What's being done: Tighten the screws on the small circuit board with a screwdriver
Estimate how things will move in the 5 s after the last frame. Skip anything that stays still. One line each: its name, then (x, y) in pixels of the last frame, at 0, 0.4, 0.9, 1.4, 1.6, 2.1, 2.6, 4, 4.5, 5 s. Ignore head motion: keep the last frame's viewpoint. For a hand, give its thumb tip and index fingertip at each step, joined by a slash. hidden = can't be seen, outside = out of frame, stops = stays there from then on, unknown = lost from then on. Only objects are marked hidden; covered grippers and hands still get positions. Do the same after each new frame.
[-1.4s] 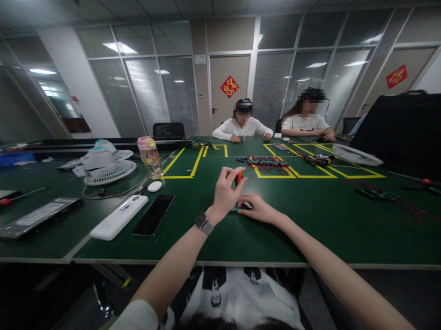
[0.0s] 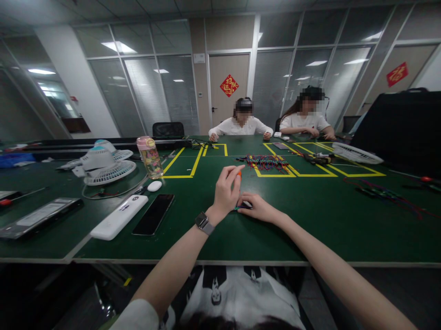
orange-handled screwdriver: (238, 180) (236, 183) (236, 182) (236, 180) (237, 180) (235, 182) (235, 182) (236, 192) (236, 191) (236, 194)
right hand: (238, 211)/(239, 210) (239, 211)/(239, 210) (239, 211)/(238, 209) (239, 210)/(239, 209) (238, 210)/(239, 210) (238, 210)/(239, 209) (238, 211)/(238, 210) outside unknown

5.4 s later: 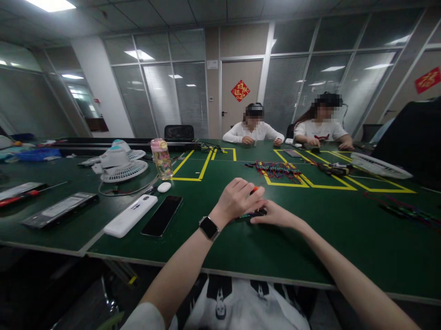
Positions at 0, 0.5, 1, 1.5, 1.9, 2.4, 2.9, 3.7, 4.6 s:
orange-handled screwdriver: (254, 191) (247, 189) (241, 188) hidden hidden hidden (250, 187) stops
left hand: (264, 201)/(262, 189) (260, 195)/(267, 183) (238, 172)/(244, 168) (253, 186)/(257, 175) (256, 188)/(258, 178) (256, 188)/(261, 178) (250, 182)/(260, 174) (254, 184)/(256, 173) (252, 185)/(257, 174)

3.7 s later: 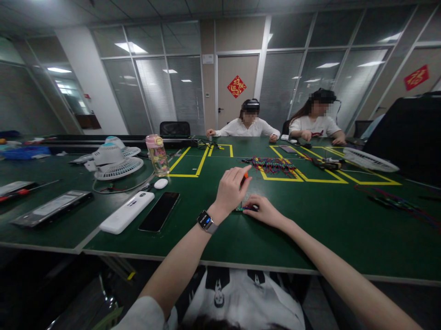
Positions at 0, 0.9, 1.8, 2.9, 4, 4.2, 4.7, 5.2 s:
left hand: (250, 179)/(252, 168) (248, 180)/(253, 169) (253, 180)/(253, 172) (249, 180)/(257, 169) (251, 183)/(258, 172) (255, 184)/(256, 176) (249, 176)/(250, 170) (252, 181)/(254, 173)

